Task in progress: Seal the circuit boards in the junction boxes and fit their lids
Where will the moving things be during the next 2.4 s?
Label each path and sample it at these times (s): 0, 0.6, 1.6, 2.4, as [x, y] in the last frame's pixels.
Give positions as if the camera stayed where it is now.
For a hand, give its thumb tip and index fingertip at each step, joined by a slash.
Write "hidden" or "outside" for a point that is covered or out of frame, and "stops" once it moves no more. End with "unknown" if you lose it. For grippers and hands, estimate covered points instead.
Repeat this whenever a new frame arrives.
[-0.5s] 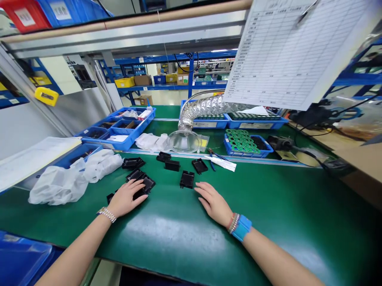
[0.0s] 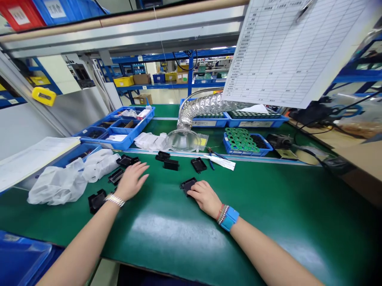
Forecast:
black junction box base: [189, 186] [195, 231] stops
black junction box base: [171, 164] [196, 206] [195, 212] [195, 212]
black junction box base: [199, 164] [199, 164] [193, 189] [193, 197]
black junction box base: [163, 156] [163, 156] [187, 169] [192, 182]
black junction box base: [139, 183] [131, 182] [131, 182] [120, 178]
black junction box lid: [128, 195] [119, 198] stops
left hand: [147, 177]/[149, 168] [194, 214]/[196, 209] [186, 172]/[186, 174] [140, 182]/[132, 186]
right hand: [193, 194]/[188, 195] [194, 245]/[191, 245] [199, 193]/[202, 198] [213, 221]/[209, 221]

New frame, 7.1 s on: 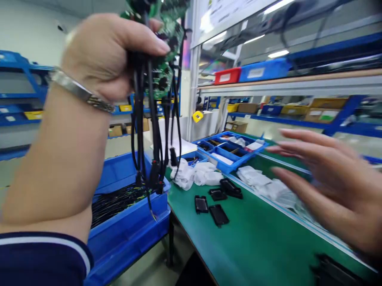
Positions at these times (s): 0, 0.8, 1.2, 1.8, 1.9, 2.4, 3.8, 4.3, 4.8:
round circuit board with cables: [160, 48] outside [247, 107] [338, 128] [339, 120] [327, 131] [304, 127] [316, 136] [289, 128]
round circuit board with cables: [160, 48] [374, 97] [247, 107] [338, 128] [339, 120] [327, 131] [304, 127] [316, 136] [289, 128]
round circuit board with cables: [160, 48] [374, 97] [247, 107] [338, 128] [339, 120] [327, 131] [304, 127] [316, 136] [289, 128]
round circuit board with cables: [160, 48] [374, 97] [247, 107] [338, 128] [339, 120] [324, 137] [305, 139] [319, 148] [289, 128]
round circuit board with cables: [164, 56] outside outside [381, 130] [367, 133] [348, 142] [343, 143] [357, 150] hidden
left hand: [156, 52]/[154, 30] outside [271, 101]/[282, 100] [336, 140]/[348, 127] [340, 138]/[351, 120] [333, 136]/[335, 132] [307, 139]/[318, 135] [320, 162]/[336, 148] [298, 147]/[317, 131]
right hand: [277, 166]/[275, 140] outside outside outside outside [330, 189]/[328, 166] [345, 186]/[361, 201] [318, 194]/[341, 207] outside

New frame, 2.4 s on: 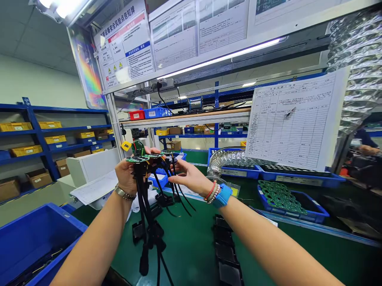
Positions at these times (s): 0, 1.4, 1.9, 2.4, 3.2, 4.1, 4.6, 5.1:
round circuit board with cables: [141, 154] [136, 154] [145, 156] [135, 155] [129, 164] [147, 170] [160, 147] [164, 147]
round circuit board with cables: [141, 154] [136, 154] [144, 156] [135, 155] [134, 165] [149, 165] [155, 149] [160, 152]
round circuit board with cables: [141, 154] [136, 154] [144, 156] [135, 155] [147, 166] [152, 164] [160, 148] [163, 151]
round circuit board with cables: [141, 157] [138, 159] [147, 162] [135, 155] [157, 166] [157, 164] [165, 147] [168, 150]
round circuit board with cables: [161, 155] [160, 156] [164, 158] [188, 137] [172, 170] [166, 165] [178, 145] [182, 146]
left hand: [139, 157]/[148, 153] [136, 160]/[146, 155] [148, 168]/[155, 159] [141, 163]/[149, 153] [131, 171]/[139, 160] [143, 179]/[147, 168] [165, 194]/[156, 170] unknown
right hand: [170, 178]/[171, 166] [175, 174]/[180, 179] [163, 183]/[172, 186] [183, 157]/[189, 165] [152, 193]/[148, 191] [147, 194]/[151, 193] [153, 169]/[160, 179] [166, 168]/[168, 177]

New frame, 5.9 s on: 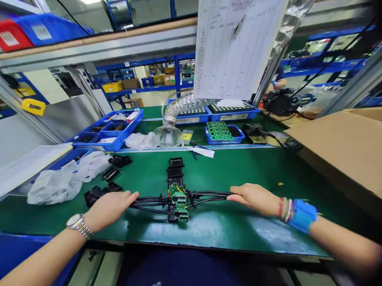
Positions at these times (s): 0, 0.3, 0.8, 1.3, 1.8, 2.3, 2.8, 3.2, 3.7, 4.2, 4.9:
round circuit board with cables: [178, 193] [181, 193] [177, 189] [183, 181] [172, 181] [167, 167] [175, 157] [174, 160] stops
round circuit board with cables: [180, 200] [179, 203] [176, 198] [176, 198] [176, 198] [176, 198] [176, 198] [176, 198] [176, 198] [177, 200] [180, 179]
round circuit board with cables: [181, 211] [179, 205] [173, 202] stops
round circuit board with cables: [182, 215] [179, 204] [168, 199] stops
left hand: [119, 198]/[135, 193] [141, 218]/[144, 198] [167, 194]/[167, 197] [161, 189]/[163, 194] [150, 181]/[153, 185] [144, 167]/[146, 168] [156, 161]/[156, 162] [158, 164]/[157, 166] [158, 168]/[159, 163] [168, 205]/[170, 204] [156, 184]/[159, 183]
right hand: [226, 195]/[240, 201] [225, 208]/[225, 201] [181, 180]/[192, 186] [188, 188]/[189, 184] [216, 189]/[211, 189] [210, 166]/[206, 166] [201, 156]/[201, 157] [205, 162]/[201, 161] [212, 165]/[209, 162] [181, 194]/[190, 200] [200, 180]/[197, 179]

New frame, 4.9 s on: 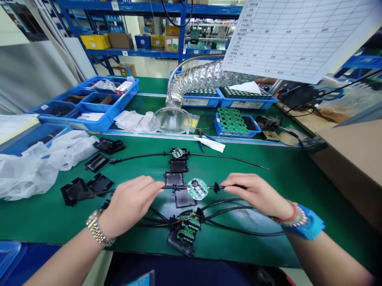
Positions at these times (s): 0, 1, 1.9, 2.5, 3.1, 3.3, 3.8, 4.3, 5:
round circuit board with cables: [197, 189] [178, 164] stops
round circuit board with cables: [190, 220] [189, 218] [174, 179] [178, 178] stops
round circuit board with cables: [189, 227] [189, 227] [189, 227] [189, 227] [186, 232] [192, 214] [186, 196] [181, 195] [181, 195]
left hand: [160, 191]/[164, 187] [163, 226]/[167, 218] [152, 179]/[153, 178] [157, 183]/[160, 177] [168, 221]/[169, 220] [163, 214]/[167, 210] [161, 199]/[161, 198] [162, 216]/[166, 212] [145, 229]/[148, 228]
right hand: [223, 191]/[214, 185] [206, 218]/[204, 211] [196, 178]/[196, 179] [205, 181]/[201, 179] [189, 228]/[187, 228] [198, 231]/[195, 204] [209, 194]/[210, 198] [208, 218]/[202, 214] [211, 245]/[212, 253]

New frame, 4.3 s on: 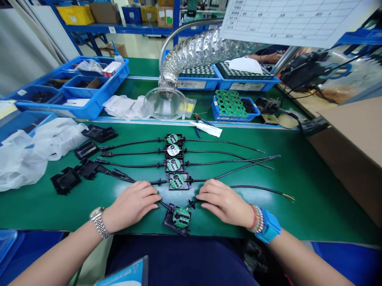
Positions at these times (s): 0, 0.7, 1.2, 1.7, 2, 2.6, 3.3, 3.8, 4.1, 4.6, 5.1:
black junction box base: [177, 220] [177, 220] [179, 201] stops
round circuit board with cables: [181, 217] [178, 221] [180, 201] stops
white sealant tube: [209, 130] [209, 130] [209, 130] [209, 130] [207, 128] [170, 136] [155, 149] [160, 153] [162, 153] [166, 159] [175, 150]
left hand: [156, 201]/[160, 197] [139, 214]/[142, 213] [144, 207]/[147, 203] [142, 204]/[147, 194] [138, 208]/[144, 198] [156, 157]/[158, 143] [154, 155]/[150, 145] [157, 162]/[153, 151] [160, 163]/[155, 153] [164, 167]/[160, 157] [170, 166]/[166, 151]
right hand: [202, 201]/[196, 197] [204, 225]/[206, 231] [203, 198]/[202, 200] [211, 185]/[207, 180] [212, 135]/[212, 127] [170, 144]/[167, 136] [178, 136]/[174, 153] [174, 138]/[174, 154] [175, 140]/[176, 153] [174, 145]/[173, 162] [183, 134]/[181, 157]

